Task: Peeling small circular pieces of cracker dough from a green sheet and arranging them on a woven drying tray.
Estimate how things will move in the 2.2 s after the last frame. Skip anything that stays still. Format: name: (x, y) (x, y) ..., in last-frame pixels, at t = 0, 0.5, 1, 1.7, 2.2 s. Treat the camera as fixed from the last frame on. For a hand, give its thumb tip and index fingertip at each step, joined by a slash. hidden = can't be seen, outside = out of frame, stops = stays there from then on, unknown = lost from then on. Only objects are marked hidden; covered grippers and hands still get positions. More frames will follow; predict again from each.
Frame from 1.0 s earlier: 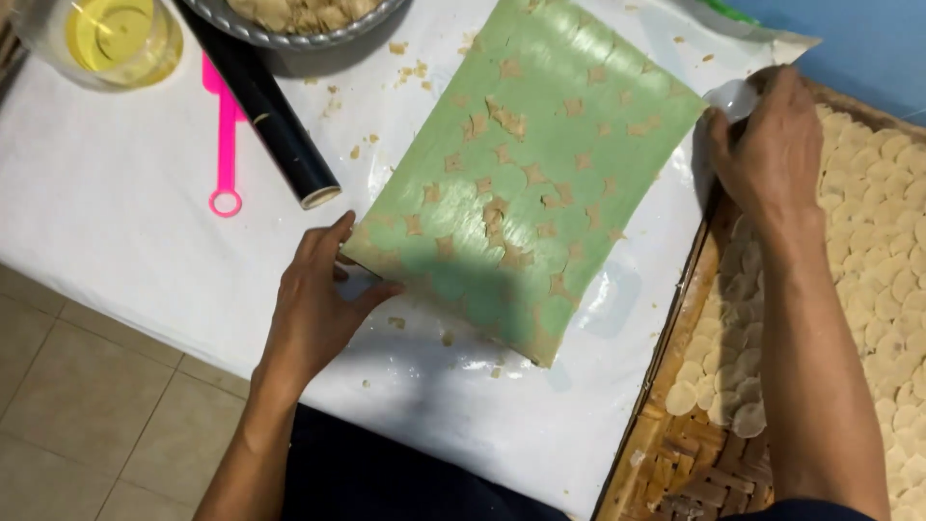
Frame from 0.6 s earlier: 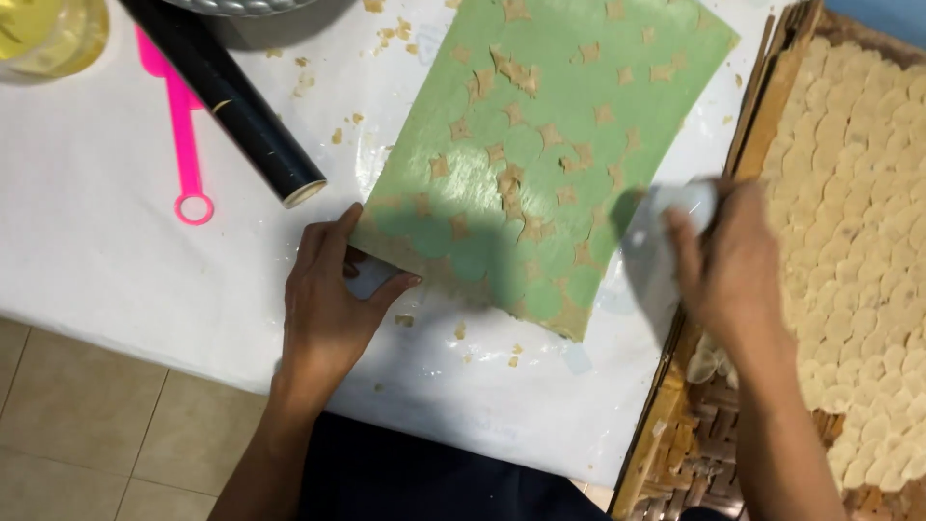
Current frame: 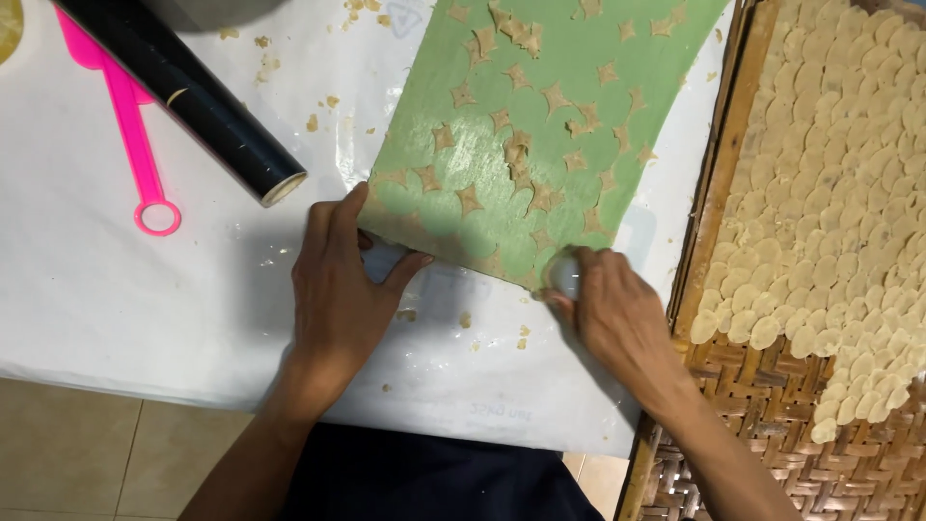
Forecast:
small white round cutter: (567, 275) (628, 252) (474, 214) (466, 227) (479, 219)
green sheet: (532, 123) (533, 124) (545, 108) (552, 116) (504, 92)
left hand: (426, 258)/(368, 186) (426, 262)/(380, 194) (435, 269)/(390, 204) (432, 282)/(414, 227) (388, 248)/(386, 237)
right hand: (548, 288)/(578, 250) (616, 258)/(651, 219) (455, 232)/(484, 189) (447, 244)/(477, 203) (470, 226)/(504, 213)

